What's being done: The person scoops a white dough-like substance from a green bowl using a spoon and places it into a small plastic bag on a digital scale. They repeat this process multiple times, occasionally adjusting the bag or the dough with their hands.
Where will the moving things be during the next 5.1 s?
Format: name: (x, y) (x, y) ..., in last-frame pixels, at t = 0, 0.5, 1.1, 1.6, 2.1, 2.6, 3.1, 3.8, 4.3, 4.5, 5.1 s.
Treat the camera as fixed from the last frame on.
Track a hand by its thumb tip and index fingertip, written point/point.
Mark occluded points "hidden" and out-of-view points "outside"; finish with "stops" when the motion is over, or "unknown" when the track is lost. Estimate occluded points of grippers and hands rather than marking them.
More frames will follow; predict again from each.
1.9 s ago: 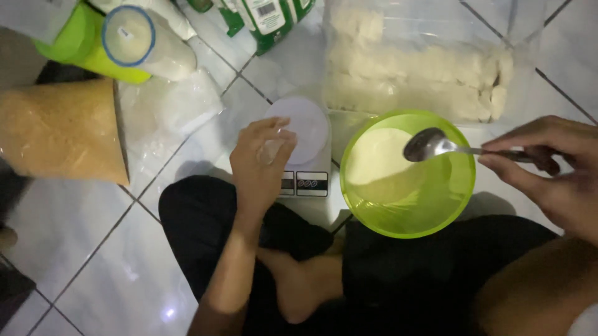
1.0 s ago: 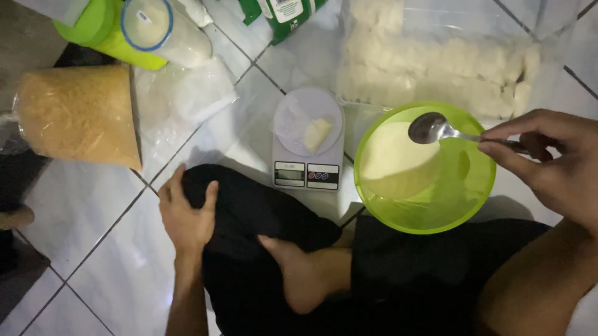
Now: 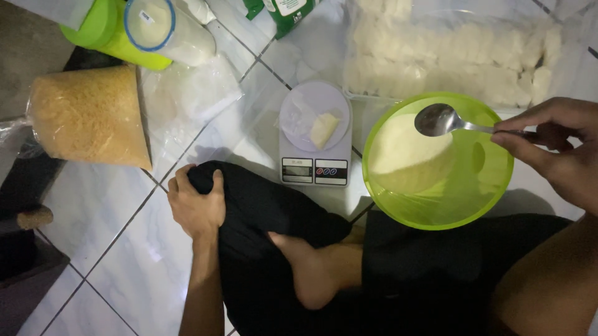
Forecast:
metal spoon: (467, 126) (478, 125) (489, 120) (482, 122) (473, 117) (484, 118) (490, 114) (497, 119) (452, 138) (436, 147) (420, 145)
small clear plastic bag: (317, 127) (317, 127) (317, 127) (308, 78) (425, 7) hidden hidden hidden hidden hidden hidden
left hand: (216, 173)/(194, 166) (219, 172)/(192, 165) (305, 113)/(272, 85) (313, 82)/(318, 76) outside outside outside (405, 5)/outside (186, 136)/(173, 110) (190, 125)/(180, 111) (191, 112)/(187, 115)
right hand: (493, 133)/(500, 126) (503, 131)/(510, 125) (511, 128)/(518, 119) (503, 130)/(512, 124) (495, 131)/(503, 122) (503, 131)/(511, 123) (509, 125)/(517, 118) (520, 123)/(526, 114) (481, 143)/(489, 144) (467, 157)/(467, 151) (447, 146)/(433, 146)

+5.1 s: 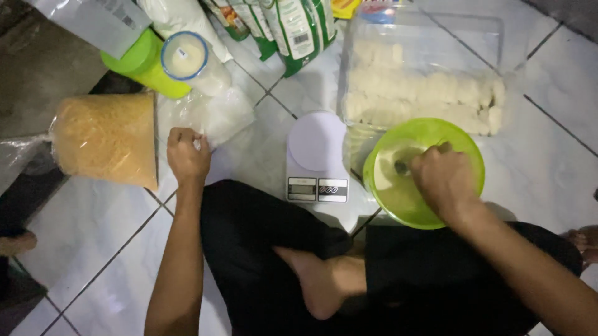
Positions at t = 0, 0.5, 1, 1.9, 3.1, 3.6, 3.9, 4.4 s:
small clear plastic bag: (198, 138) (262, 152) (387, 143) (403, 177) (406, 176) (368, 156) (366, 160) (364, 155)
left hand: (201, 137)/(198, 138) (267, 154)/(264, 151) (385, 151)/(373, 136) (407, 183)/(401, 154) (393, 181)/(399, 152) (372, 167)/(371, 140) (371, 169)/(371, 141) (370, 165)/(370, 136)
right hand: (432, 166)/(420, 167) (405, 178)/(408, 165) (430, 149)/(438, 155) (430, 184)/(431, 181) (427, 169)/(427, 170) (424, 173)/(418, 163) (423, 171)/(419, 179) (414, 165)/(408, 172)

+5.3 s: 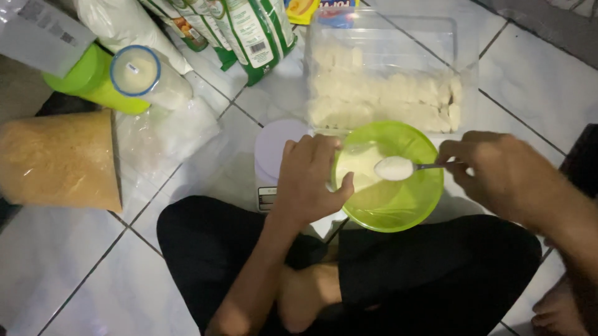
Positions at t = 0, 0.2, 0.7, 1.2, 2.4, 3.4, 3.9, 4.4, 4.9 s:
metal spoon: (422, 167) (448, 159) (430, 158) (410, 153) (355, 183) (422, 171) (439, 158) (411, 149) (431, 136)
small clear plastic bag: (337, 170) (347, 173) (360, 170) (373, 177) (323, 181) (335, 182) (365, 181) (374, 178) (352, 187)
left hand: (348, 178)/(340, 150) (355, 180)/(350, 151) (366, 178)/(359, 147) (385, 189)/(387, 161) (337, 185)/(345, 162) (342, 192)/(348, 161) (367, 189)/(377, 154) (383, 191)/(389, 153) (360, 190)/(372, 164)
right hand: (456, 176)/(437, 167) (482, 161)/(468, 156) (465, 160)/(448, 154) (455, 144)/(431, 140) (378, 171)/(378, 177) (455, 176)/(439, 170) (474, 152)/(459, 153) (454, 141)/(433, 141) (463, 136)/(452, 124)

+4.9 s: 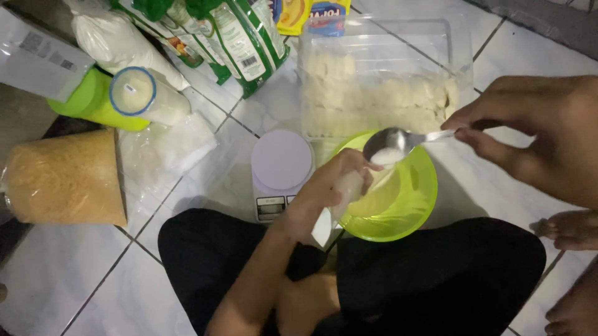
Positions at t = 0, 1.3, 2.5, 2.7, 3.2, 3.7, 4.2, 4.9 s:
metal spoon: (420, 138) (408, 169) (405, 174) (403, 175) (381, 177) (378, 175) (373, 171) (373, 171)
small clear plastic bag: (348, 190) (275, 144) (275, 145) (277, 146) (274, 147) (341, 180) (354, 173) (349, 179)
left hand: (355, 194)/(367, 167) (245, 145)/(237, 140) (263, 138)/(249, 124) (270, 141)/(260, 129) (274, 150)/(264, 144) (346, 190)/(332, 177) (344, 191)/(328, 162) (333, 186)/(330, 162)
right hand: (455, 136)/(443, 124) (428, 177)/(422, 169) (426, 176)/(419, 168) (427, 173)/(419, 169) (398, 177)/(398, 180) (344, 193)/(348, 185) (385, 185)/(392, 177) (372, 189)/(376, 184)

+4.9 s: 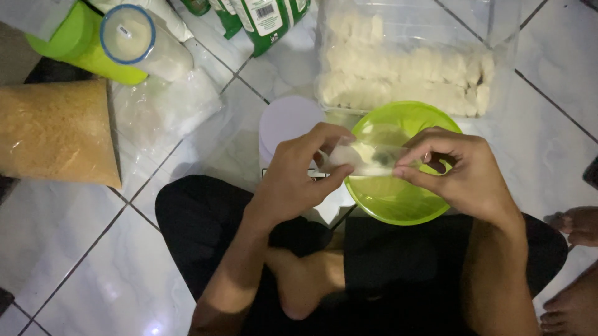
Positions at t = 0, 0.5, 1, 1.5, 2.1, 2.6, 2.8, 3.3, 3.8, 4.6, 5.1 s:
small clear plastic bag: (368, 161) (367, 162) (353, 170) (290, 131) (295, 135) (296, 136) (296, 136) (296, 136) (296, 136) (294, 133) (369, 171)
left hand: (351, 168)/(351, 140) (348, 165)/(346, 139) (365, 188)/(366, 155) (302, 127)/(300, 124) (281, 119)/(273, 110) (247, 106)/(244, 100) (246, 105)/(245, 102) (248, 105)/(250, 104) (267, 112)/(261, 118) (288, 131)/(282, 129) (344, 177)/(344, 179)
right hand: (392, 173)/(397, 169) (394, 173)/(399, 167) (368, 175)/(374, 170) (425, 165)/(427, 139) (418, 162)/(415, 145) (433, 154)/(433, 137) (442, 151)/(440, 131) (433, 152)/(435, 133) (432, 152)/(431, 133) (430, 154)/(428, 138) (381, 217)/(407, 126)

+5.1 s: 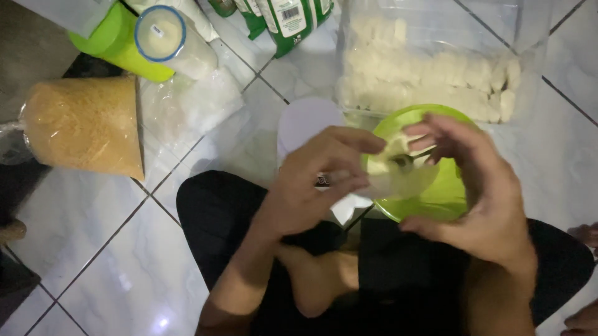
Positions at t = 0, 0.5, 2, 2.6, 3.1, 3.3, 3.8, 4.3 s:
small clear plastic bag: (391, 170) (396, 171) (388, 164) (376, 174) (299, 126) (306, 130) (309, 124) (306, 119)
left hand: (366, 174)/(364, 176) (406, 194)/(394, 152) (374, 173)/(377, 135) (384, 182)/(384, 166) (309, 118)/(310, 115) (309, 124)/(308, 125) (306, 121)/(292, 106) (285, 112)/(273, 103)
right hand: (399, 217)/(430, 127) (433, 177)/(443, 169) (420, 169)/(421, 166) (369, 185)/(380, 161) (437, 152)/(440, 128) (434, 151)/(435, 133) (429, 152)/(430, 135) (430, 151)/(431, 137)

